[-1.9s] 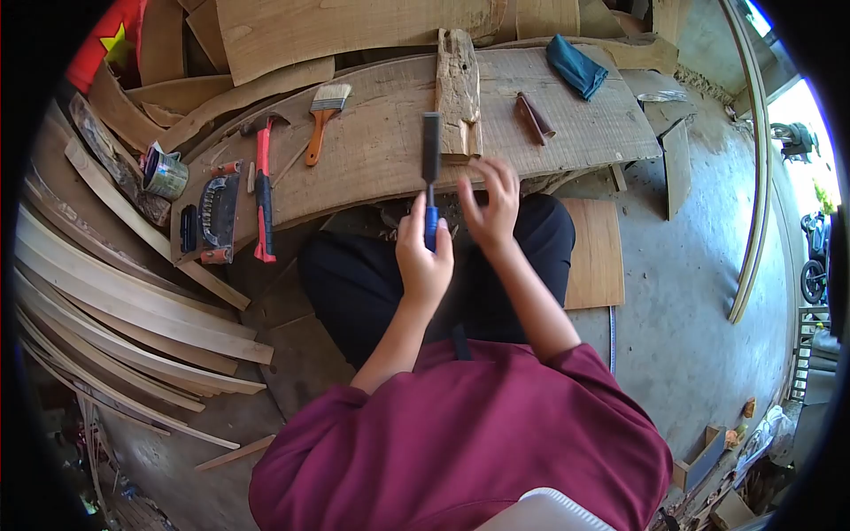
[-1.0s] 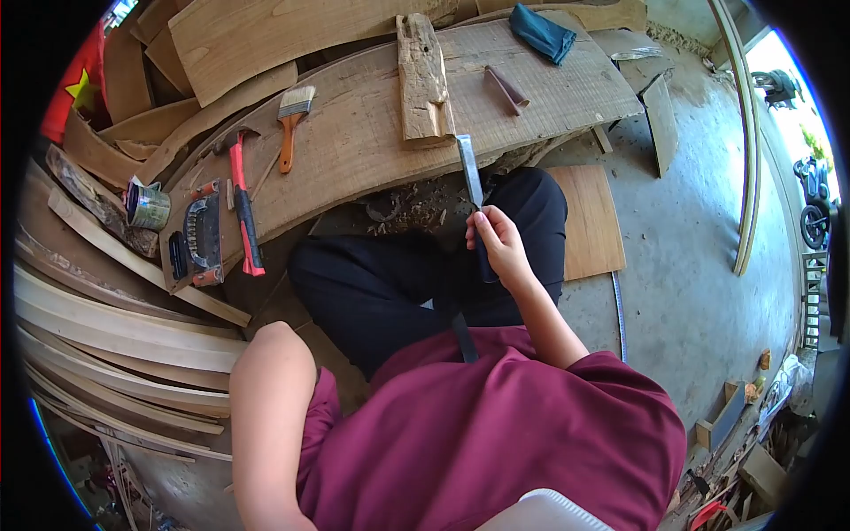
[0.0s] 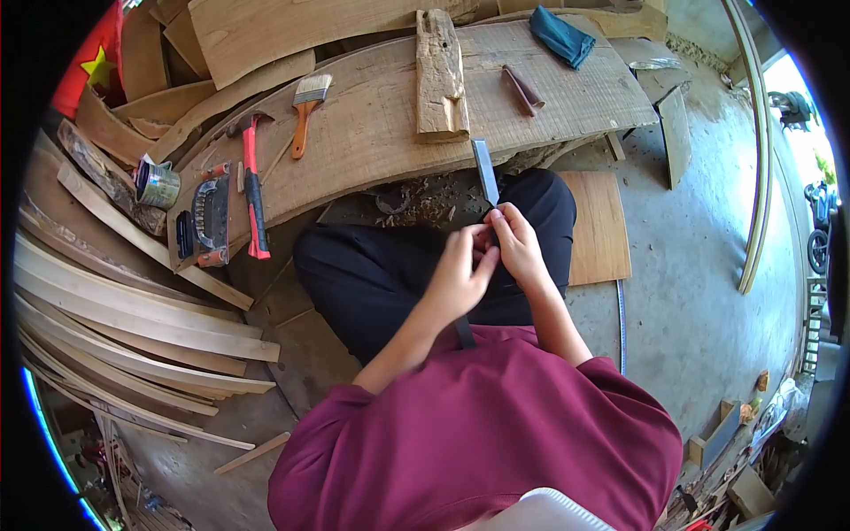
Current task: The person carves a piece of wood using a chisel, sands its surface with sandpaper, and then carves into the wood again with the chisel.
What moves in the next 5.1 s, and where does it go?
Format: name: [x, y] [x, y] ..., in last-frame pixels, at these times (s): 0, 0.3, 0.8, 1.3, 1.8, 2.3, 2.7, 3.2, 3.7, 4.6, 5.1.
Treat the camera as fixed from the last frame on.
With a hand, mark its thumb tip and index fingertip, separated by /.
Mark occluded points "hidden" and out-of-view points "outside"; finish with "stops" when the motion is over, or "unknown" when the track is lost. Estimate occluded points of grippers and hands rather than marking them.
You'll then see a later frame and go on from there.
blue-handled chisel: [494, 207] [478, 196] [478, 205] [499, 186] [495, 174] [480, 190] [477, 182] [468, 175] [468, 160] [468, 150] [470, 135]
weathered piece of wood: [441, 74] [441, 74] [441, 74] [441, 74] [438, 77] [410, 101] [427, 75] [420, 69] stops
left hand: [492, 251]/[483, 224] [495, 264]/[467, 219] [509, 268]/[506, 242] [454, 137]/[439, 112] [460, 150]/[446, 115] [447, 169]/[416, 143] [441, 132]/[425, 91] [428, 118]/[426, 89] stops
right hand: [493, 211]/[488, 222] [477, 197]/[470, 210] [478, 188]/[471, 210] [496, 185]/[487, 190] [491, 182]/[491, 164] [478, 196]/[475, 170] [475, 185]/[472, 163] [467, 176]/[463, 155] [467, 162]/[462, 142] [468, 154]/[461, 133] [468, 136]/[463, 119]

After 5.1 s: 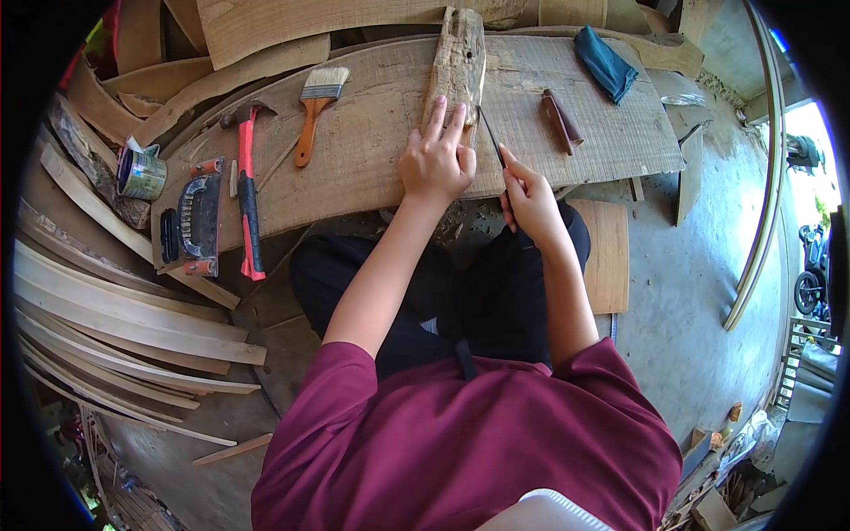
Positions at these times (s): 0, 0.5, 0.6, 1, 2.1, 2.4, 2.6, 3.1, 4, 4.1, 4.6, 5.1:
blue-handled chisel: [505, 169] [499, 167] [499, 168] [492, 153] [515, 194] [525, 152] [509, 153] [507, 141] [501, 144] stops
right hand: [503, 170]/[498, 147] [498, 168]/[493, 142] [495, 168]/[491, 142] [492, 152]/[490, 127] [511, 205]/[508, 181] [518, 165]/[531, 140] [506, 166]/[512, 141] [507, 150]/[508, 133] stops

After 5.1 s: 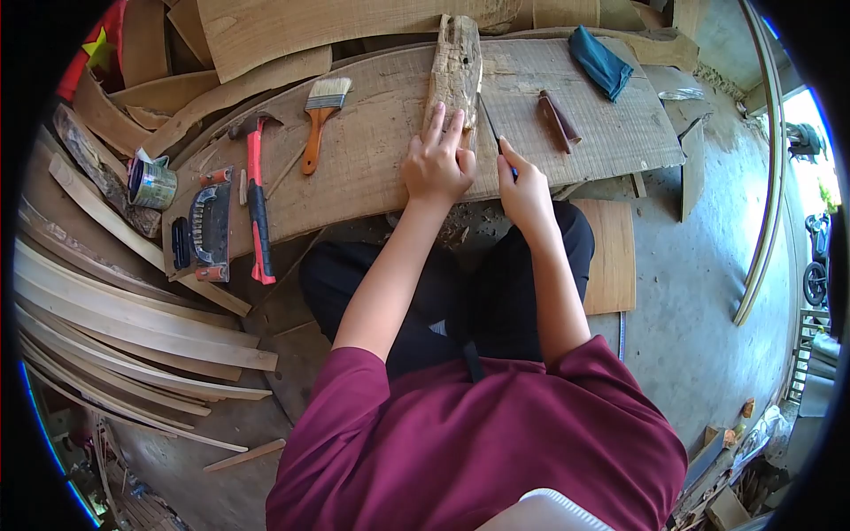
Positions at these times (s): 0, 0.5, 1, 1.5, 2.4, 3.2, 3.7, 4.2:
blue-handled chisel: [501, 150] [497, 141] [499, 131] [496, 128] [497, 116] [497, 143] stops
right hand: [502, 153]/[501, 135] [498, 147]/[499, 130] [495, 135]/[498, 119] [495, 132]/[499, 118] [494, 120]/[496, 107] [495, 151]/[496, 132] stops

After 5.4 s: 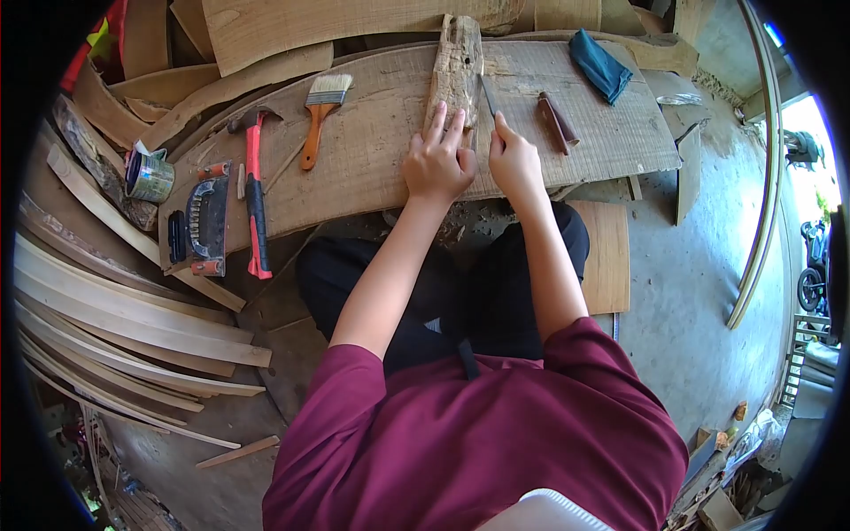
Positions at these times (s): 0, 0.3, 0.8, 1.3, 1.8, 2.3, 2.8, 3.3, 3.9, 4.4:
blue-handled chisel: [497, 126] [498, 128] [499, 131] [500, 125] [500, 138] [495, 133] [498, 123] [500, 117] [548, 183] [562, 191]
weathered piece of wood: [456, 82] [454, 80] [454, 80] [457, 81] [458, 80] [458, 81] [458, 80] [459, 80] [482, 95] [519, 138]
left hand: [458, 149]/[461, 111] [457, 149]/[460, 112] [459, 150]/[460, 112] [458, 150]/[461, 112] [457, 149]/[462, 112] [459, 150]/[461, 112] [459, 150]/[462, 112] [459, 148]/[462, 112] [490, 159]/[462, 118] [506, 177]/[502, 151]
right hand: [495, 134]/[497, 117] [497, 134]/[496, 117] [495, 140]/[497, 121] [497, 133]/[498, 114] [498, 145]/[499, 125] [493, 141]/[496, 123] [495, 132]/[497, 115] [496, 121]/[497, 104] [547, 202]/[549, 173] [552, 209]/[553, 197]

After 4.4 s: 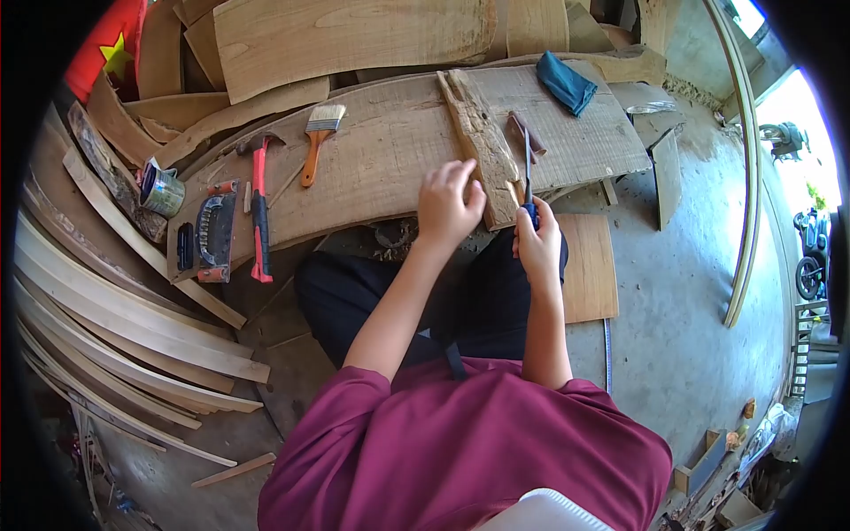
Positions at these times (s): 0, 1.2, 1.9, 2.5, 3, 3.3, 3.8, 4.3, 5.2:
blue-handled chisel: [529, 192] [523, 205] [445, 220] [434, 221] [443, 158] [445, 139] [444, 136] [443, 140] [444, 122]
weathered piece of wood: [482, 146] [468, 142] [471, 146] [470, 137] [466, 101] stops
left hand: [476, 183]/[472, 162] [484, 213]/[468, 176] [471, 256]/[449, 220] [436, 246]/[426, 207] [438, 179]/[440, 146] [442, 158]/[444, 128] [437, 160]/[442, 126] [435, 162]/[443, 127] [433, 146]/[450, 109]
right hand: [520, 208]/[522, 199] [520, 221]/[518, 218] [463, 265]/[454, 245] [442, 201]/[485, 156] [446, 153]/[483, 116] [447, 152]/[483, 115] [440, 147]/[479, 115] stops

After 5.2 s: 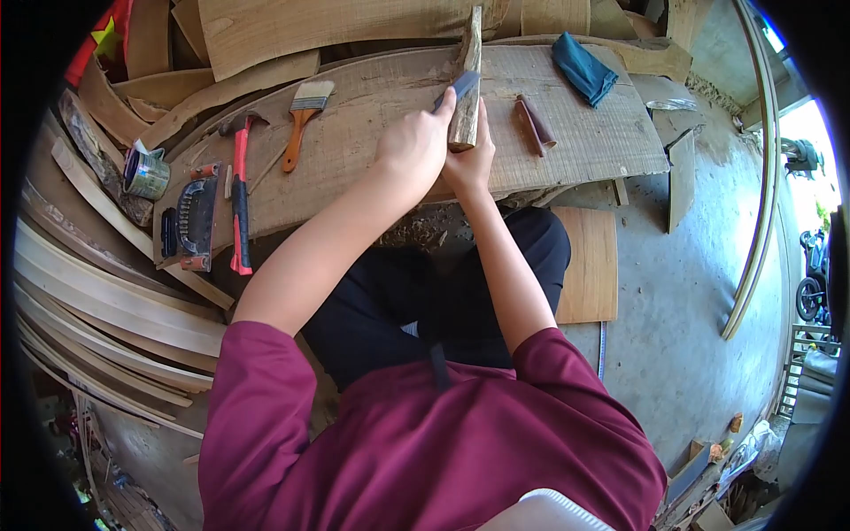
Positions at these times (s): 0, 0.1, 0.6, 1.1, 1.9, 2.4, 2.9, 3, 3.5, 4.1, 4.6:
blue-handled chisel: [440, 105] [445, 93] [440, 94] [449, 76] [445, 78] [447, 78] [443, 80] [447, 75] [458, 75] stops
left hand: [425, 132]/[447, 90] [432, 119]/[452, 79] [422, 122]/[448, 83] [445, 95]/[454, 66] [439, 95]/[451, 66] [444, 95]/[453, 66] [437, 100]/[449, 70] [442, 97]/[455, 65] [460, 100]/[463, 62] stops

